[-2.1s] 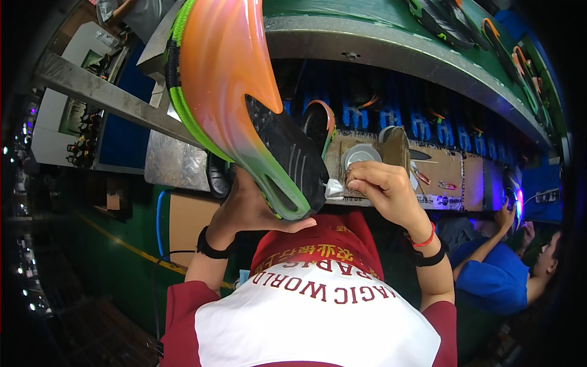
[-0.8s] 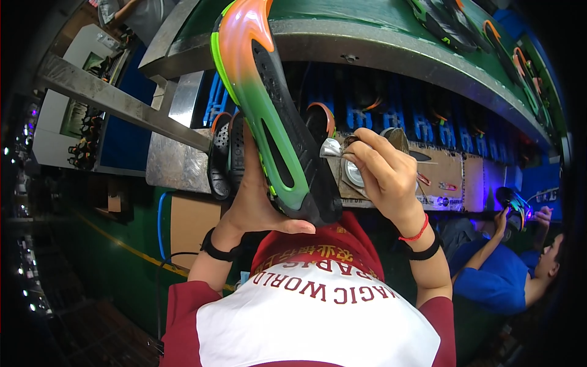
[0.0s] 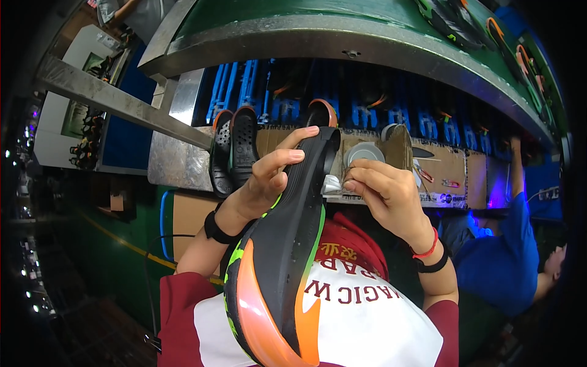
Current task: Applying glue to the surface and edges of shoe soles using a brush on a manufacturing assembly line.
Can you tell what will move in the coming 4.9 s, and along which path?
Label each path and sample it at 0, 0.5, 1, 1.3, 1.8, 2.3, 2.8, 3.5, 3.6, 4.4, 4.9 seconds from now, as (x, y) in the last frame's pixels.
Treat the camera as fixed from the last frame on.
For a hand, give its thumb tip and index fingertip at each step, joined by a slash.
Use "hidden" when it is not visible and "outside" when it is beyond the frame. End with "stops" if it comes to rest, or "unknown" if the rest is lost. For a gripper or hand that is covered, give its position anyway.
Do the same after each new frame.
glue brush with white pad: (335, 185) (332, 186) (331, 188) (388, 160) (361, 177) (361, 165) (356, 164) (338, 163) (336, 165) (325, 177) (341, 154)
black, orange and green shoe sole: (284, 243) (279, 243) (279, 231) (314, 106) (294, 0) stops
black, orange and green shoe sole: (321, 113) (321, 113) (321, 113) (321, 113) (321, 113) (321, 113) (301, 149) (274, 182) (274, 192) (283, 198) (267, 187)
left hand: (278, 181)/(296, 157) (276, 184)/(298, 156) (287, 180)/(299, 153) (325, 185)/(318, 122) (282, 58)/(310, 65) (285, 169)/(281, 162) (275, 157)/(314, 164) (321, 175)/(285, 123) (319, 162)/(290, 127) (304, 150)/(283, 130) (311, 155)/(279, 116)
right hand: (351, 183)/(354, 178) (350, 183)/(351, 176) (350, 186)/(350, 179) (403, 162)/(403, 157) (372, 177)/(374, 174) (364, 168)/(368, 166) (362, 168)/(363, 165) (348, 168)/(350, 161) (347, 169)/(349, 162) (339, 174)/(339, 169) (350, 160)/(353, 152)

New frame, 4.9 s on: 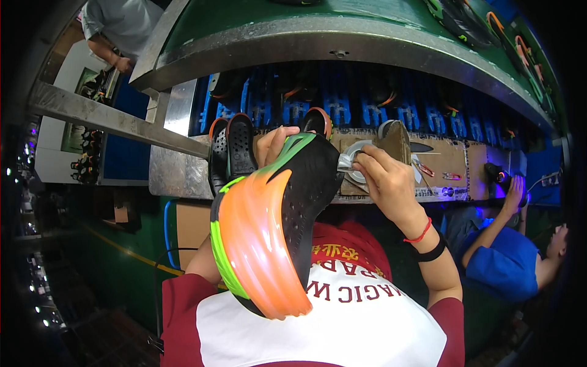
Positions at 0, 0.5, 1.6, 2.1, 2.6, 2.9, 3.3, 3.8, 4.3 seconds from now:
glue brush with white pad: (349, 161) (353, 156) (345, 139) (349, 152) (441, 149) (362, 168) (354, 162) stops
black, orange and green shoe sole: (280, 216) (272, 199) (315, 117) (318, 108) outside outside stops
black, orange and green shoe sole: (315, 121) (315, 121) (315, 121) (315, 121) (315, 121) (315, 121) (315, 121) (289, 151) (256, 150)
left hand: (317, 165)/(282, 126) (315, 181)/(278, 124) (318, 197)/(295, 113) (324, 193)/(300, 113) outside (323, 119)/(319, 111) (283, 170)/(278, 164) (273, 154)/(306, 159) (302, 195)/(279, 135)
right hand: (359, 167)/(361, 158) (365, 163)/(369, 155) (358, 146)/(362, 137) (366, 154)/(368, 148) (452, 157)/(450, 148) (376, 175)/(377, 171) (357, 167)/(361, 166) (358, 167)/(360, 164) (357, 164)/(358, 159)

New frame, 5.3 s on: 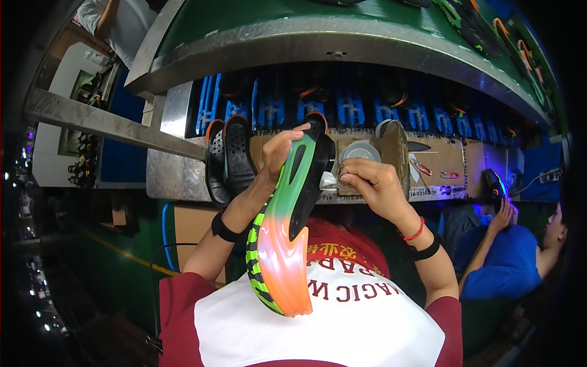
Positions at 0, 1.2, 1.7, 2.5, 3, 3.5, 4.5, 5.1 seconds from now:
glue brush with white pad: (331, 181) (358, 149) (341, 147) (340, 155) (392, 149) (351, 165) (351, 161) (329, 164)
black, orange and green shoe sole: (289, 220) (284, 99) (308, 115) (307, 113) outside outside outside hidden
black, orange and green shoe sole: (238, 154) (238, 154) (238, 154) (238, 154) (238, 154) (238, 154) (236, 151) (240, 122)
left hand: (308, 158)/(294, 138) (317, 193)/(277, 109) (324, 191)/(290, 111) (320, 187)/(290, 113) outside (236, 173)/(218, 161) (266, 193)/(254, 161) (303, 209)/(299, 167)
right hand: (346, 177)/(346, 172) (376, 154)/(378, 148) (356, 151)/(359, 144) (360, 158)/(360, 150) (407, 151)/(408, 147) (355, 172)/(358, 170) (351, 165)/(355, 163) (341, 168)/(343, 158)

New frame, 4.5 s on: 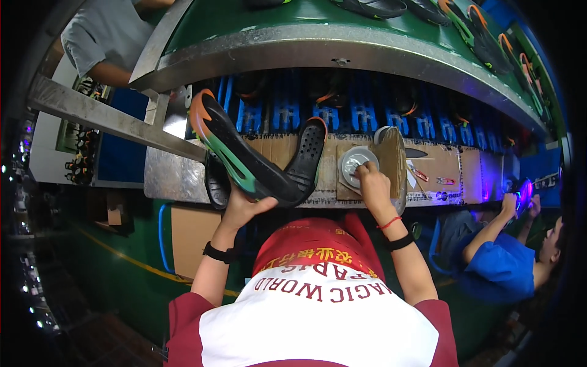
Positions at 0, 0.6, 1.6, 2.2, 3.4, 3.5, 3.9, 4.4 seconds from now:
glue brush with white pad: (355, 169) (339, 172) (340, 177) (334, 161) (315, 186) (314, 188) (309, 185) (305, 193)
black, orange and green shoe sole: (246, 156) (257, 128) (259, 122) (268, 122) (249, 235) (250, 238) (253, 238) (247, 237)
left hand: (272, 199)/(260, 166) (312, 216)/(310, 174) (315, 216)/(309, 165) (314, 223)/(276, 125) (252, 174)/(272, 148) (268, 176)/(271, 148) (273, 180)/(276, 150) (247, 176)/(274, 150)
right hand: (355, 173)/(359, 171) (350, 176)/(352, 167) (356, 175)/(355, 167) (348, 167)/(353, 156) (333, 182)/(333, 176) (330, 183)/(330, 177) (325, 183)/(325, 175) (321, 187)/(319, 181)

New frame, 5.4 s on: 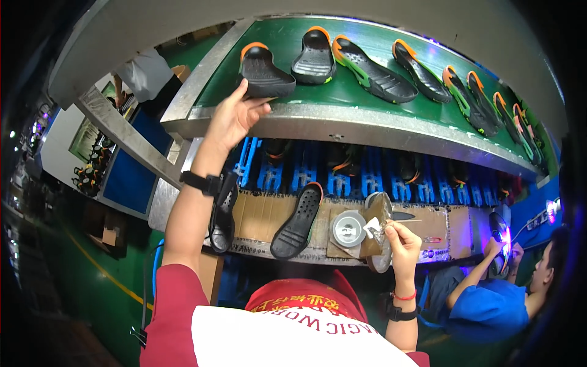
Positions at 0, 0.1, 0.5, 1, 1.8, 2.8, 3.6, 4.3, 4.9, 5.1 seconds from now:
glue brush with white pad: (375, 228) (365, 228) (343, 231) (343, 229) (323, 229) (313, 241) (333, 213) (319, 207) (317, 208) (317, 212)
black, orange and green shoe sole: (264, 72) (264, 71) (274, 90) stops
black, orange and green shoe sole: (297, 221) (297, 221) (297, 221) (293, 221) (266, 244) (271, 259) (257, 227) (296, 182) stops
left hand: (244, 81)/(264, 85) (244, 83)/(256, 86) (274, 240)/(267, 214) (273, 222)/(300, 231) (302, 228)/(294, 201) (299, 211)/(290, 197) (306, 240)/(290, 193) (299, 243)/(283, 179) (293, 238)/(284, 182) (295, 238)/(278, 178)
right hand: (386, 229)/(385, 223) (377, 228)/(377, 224) (345, 236)/(348, 234) (343, 233)/(348, 231) (331, 234)/(332, 227) (327, 238)/(326, 235) (343, 217)/(345, 213) (332, 210)/(333, 205) stops

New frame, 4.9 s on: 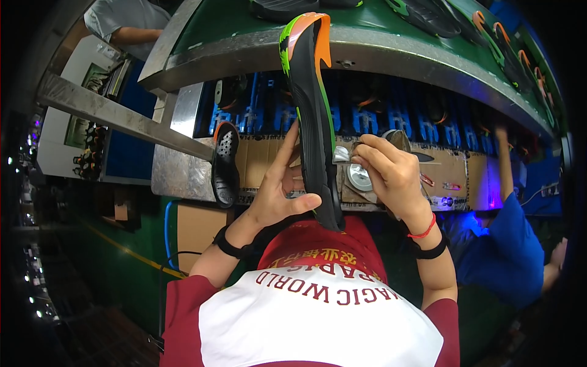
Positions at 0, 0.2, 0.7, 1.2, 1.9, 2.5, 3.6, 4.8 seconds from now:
glue brush with white pad: (344, 155) (344, 159) (418, 149) (391, 162) (358, 169) stops
black, orange and green shoe sole: (315, 124) (313, 120) (320, 46) outside stops
black, orange and green shoe sole: (226, 164) (226, 164) (226, 164) (226, 164) (222, 161) (235, 160) (264, 148) (231, 145)
left hand: (320, 197)/(299, 123) (321, 197)/(292, 119) (278, 83)/(329, 62) (241, 19)/(286, 11) (214, 191)/(219, 185) (236, 188)/(241, 167) (241, 164)/(231, 129) (229, 188)/(227, 164)
right hand: (360, 159)/(361, 150) (362, 160)/(363, 153) (432, 155)/(429, 151) (402, 167)/(402, 160) (356, 171)/(361, 171) (357, 173)/(361, 172) (359, 178)/(362, 177) (362, 174)/(365, 174)

